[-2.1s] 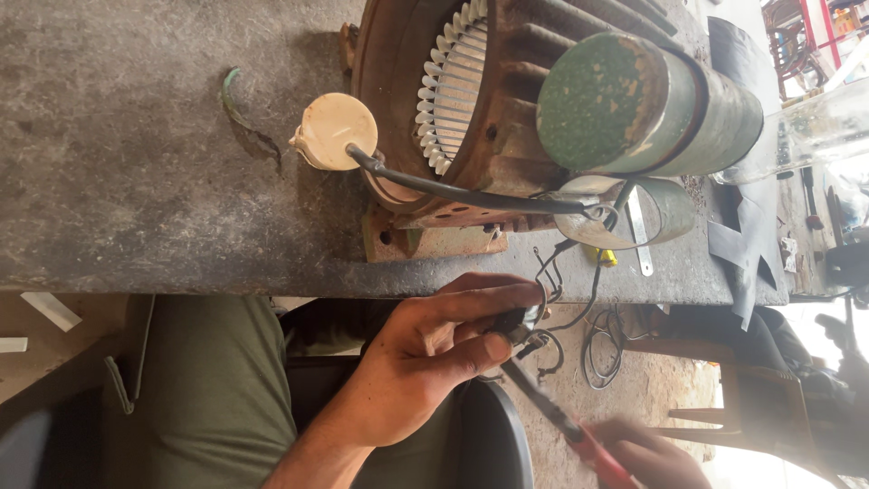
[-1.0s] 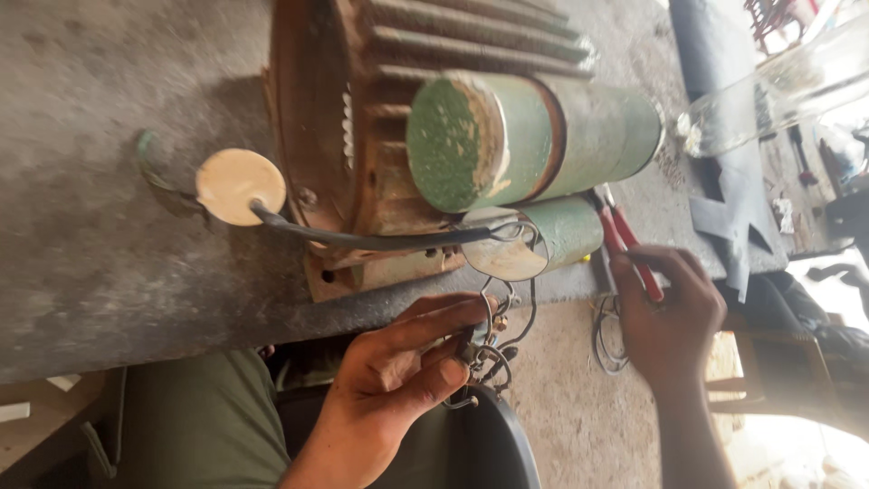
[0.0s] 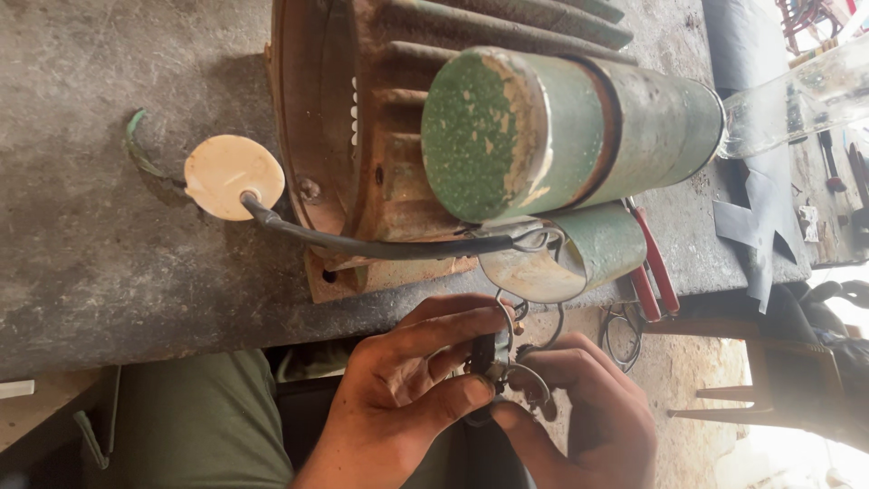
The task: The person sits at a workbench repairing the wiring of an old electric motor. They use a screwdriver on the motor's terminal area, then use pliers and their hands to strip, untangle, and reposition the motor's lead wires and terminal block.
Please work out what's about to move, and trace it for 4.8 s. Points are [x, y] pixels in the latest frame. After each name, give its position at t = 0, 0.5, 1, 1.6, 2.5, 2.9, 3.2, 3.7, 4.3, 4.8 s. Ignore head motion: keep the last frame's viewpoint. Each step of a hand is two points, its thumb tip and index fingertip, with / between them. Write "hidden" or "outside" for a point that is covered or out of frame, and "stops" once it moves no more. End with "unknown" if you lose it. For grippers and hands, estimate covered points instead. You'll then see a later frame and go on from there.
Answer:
right hand: [496, 401]/[515, 374] [488, 392]/[509, 376] [487, 389]/[508, 374] [495, 394]/[520, 373] [501, 386]/[520, 368] [500, 383]/[516, 372] [499, 379]/[516, 369] [501, 389]/[515, 375] [508, 384]/[519, 374] [510, 383]/[520, 365]

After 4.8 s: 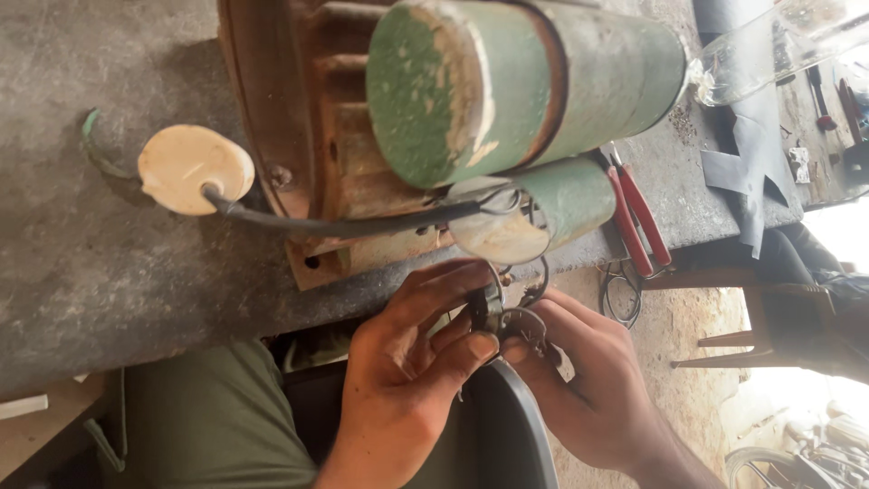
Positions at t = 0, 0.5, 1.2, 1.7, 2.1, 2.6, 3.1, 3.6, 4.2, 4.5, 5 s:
terminal block with lead wires: [490, 310] [493, 316] [496, 311] [504, 325] [495, 318] [498, 315] [500, 315] stops
left hand: [488, 345]/[483, 276] [483, 341]/[479, 280] [499, 344]/[483, 277] [488, 345]/[485, 289] [493, 347]/[476, 280] [504, 348]/[485, 277] [489, 338]/[483, 279] [508, 348]/[488, 273] [497, 347]/[491, 288] [505, 348]/[492, 277] [514, 346]/[501, 293]
right hand: [506, 345]/[514, 327] [511, 351]/[519, 324] [514, 345]/[521, 333] [499, 371]/[529, 342] [528, 348]/[549, 352] [522, 341]/[517, 330] [510, 353]/[539, 343] [529, 347]/[531, 341] [519, 350]/[536, 340] [525, 353]/[549, 356] [530, 346]/[543, 350]

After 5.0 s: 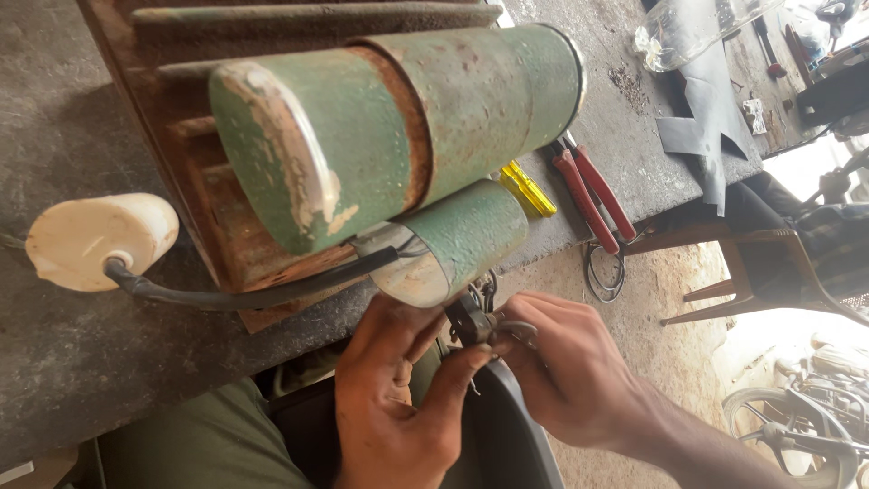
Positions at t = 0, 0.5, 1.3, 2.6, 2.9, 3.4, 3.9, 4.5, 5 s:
terminal block with lead wires: [471, 321] [466, 322] [469, 321] [429, 339] [440, 340] [446, 341] [450, 332] [460, 307] [470, 295]
left hand: [481, 349]/[460, 300] [460, 354]/[440, 278] [467, 351]/[442, 276] [414, 371]/[397, 299] [419, 378]/[401, 301] [440, 371]/[403, 300] [449, 368]/[402, 299] [458, 336]/[427, 272] [454, 332]/[443, 274]
right hand: [501, 343]/[514, 346] [476, 359]/[511, 341] [487, 345]/[511, 347] [451, 379]/[473, 368] [456, 380]/[480, 353] [465, 357]/[469, 339] [475, 366]/[465, 338] [477, 348]/[498, 341] [487, 346]/[497, 323]

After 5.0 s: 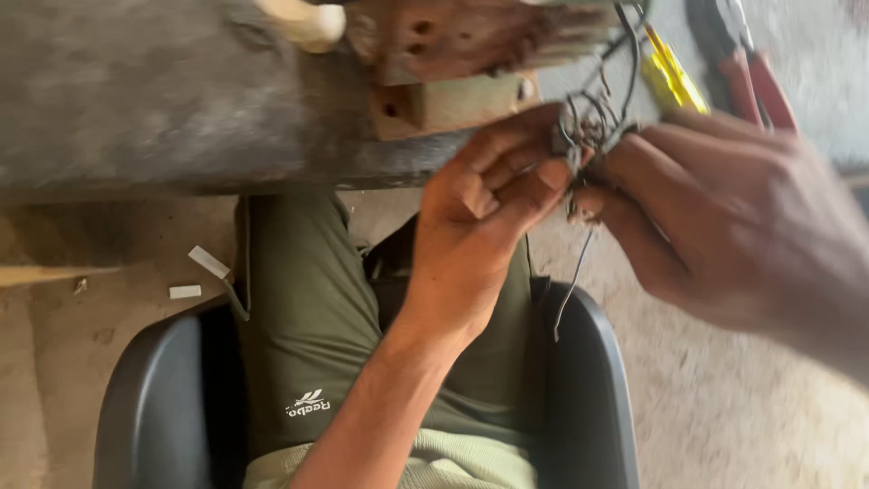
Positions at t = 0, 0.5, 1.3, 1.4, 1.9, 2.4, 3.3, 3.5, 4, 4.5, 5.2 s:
red-handled pliers: [750, 75] [738, 72] [645, 333] [566, 345] [530, 337] [545, 331] [524, 340] [520, 343] [552, 325] [530, 342] [562, 324]
terminal block with lead wires: [581, 143] [521, 187] [520, 193] [517, 197] [525, 198] [528, 194] [512, 197] [508, 201] [524, 198] [507, 200] [496, 181]
left hand: [554, 175]/[555, 119] [477, 163]/[514, 125] [475, 179]/[507, 136] [475, 182]/[506, 140] [485, 183]/[519, 145] [492, 193]/[518, 155] [467, 182]/[501, 154] [464, 186]/[498, 159] [492, 201]/[516, 183] [469, 186]/[504, 161] [456, 165]/[487, 134]
right hand: [587, 204]/[604, 184] [735, 116]/[787, 89] [687, 424]/[623, 363] [627, 452]/[566, 426] [601, 427]/[565, 437] [592, 421]/[545, 397] [595, 431]/[543, 402] [584, 425]/[537, 388] [543, 395]/[553, 348] [612, 440]/[531, 378] [573, 414]/[568, 344]

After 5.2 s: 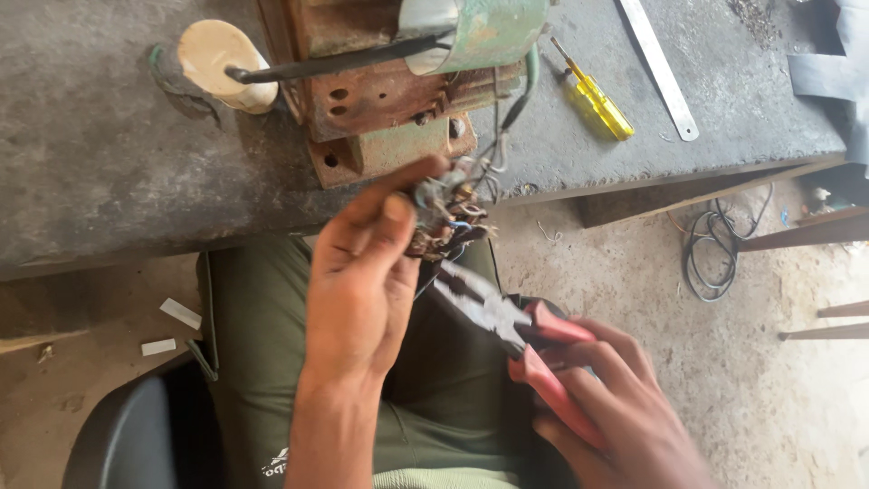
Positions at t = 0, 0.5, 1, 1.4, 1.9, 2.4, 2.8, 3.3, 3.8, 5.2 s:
red-handled pliers: [530, 342] [689, 113] [671, 89] stops
terminal block with lead wires: [443, 215] [477, 268] [498, 266] [464, 240] [462, 229] [449, 219] [450, 224] [458, 227] stops
left hand: [402, 204]/[430, 172] [428, 245]/[460, 215] [454, 255]/[474, 230] [435, 240]/[449, 210] [439, 243]/[438, 211] [430, 242]/[415, 204] [423, 234]/[426, 199] [428, 232]/[430, 200] stops
right hand: [550, 432]/[537, 363] [680, 163]/[712, 141] [554, 281]/[576, 256] [470, 284]/[474, 251] [476, 272]/[485, 243] [468, 262]/[472, 236] [474, 273]/[476, 234] [476, 262]/[479, 230] stops

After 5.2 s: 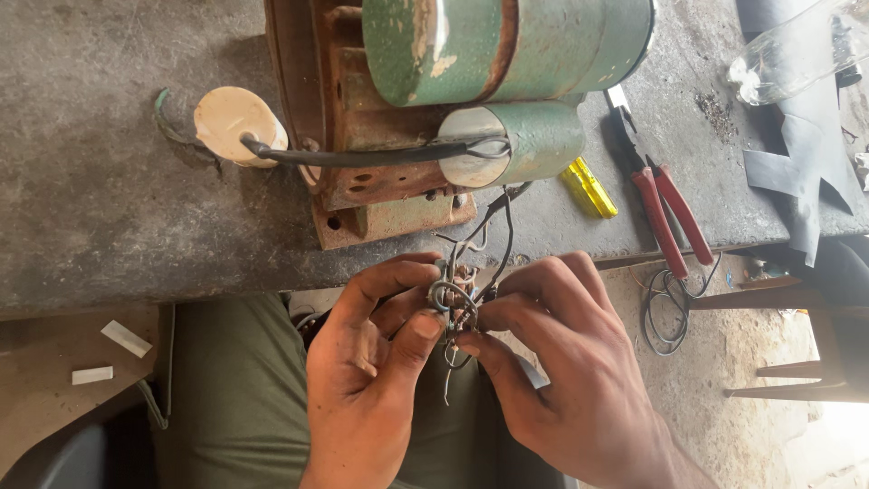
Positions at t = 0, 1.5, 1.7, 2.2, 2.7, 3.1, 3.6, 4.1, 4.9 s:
terminal block with lead wires: [456, 307] [430, 324] [434, 322] [443, 311] [444, 302] [442, 302] [438, 308] [422, 298] [414, 305]
left hand: [433, 316]/[426, 276] [385, 302]/[409, 275] [391, 303]/[411, 275] [406, 301]/[417, 267] [409, 298]/[420, 268] [407, 303]/[415, 265] [398, 300]/[410, 270] [387, 284]/[401, 252] [366, 301]/[383, 267]
right hand: [473, 344]/[480, 321] [552, 340]/[564, 327] [543, 342]/[560, 313] [437, 366]/[466, 303] [456, 340]/[464, 306] [452, 351]/[464, 313] [540, 233]/[555, 211] [513, 392]/[505, 372] [340, 313]/[318, 275]

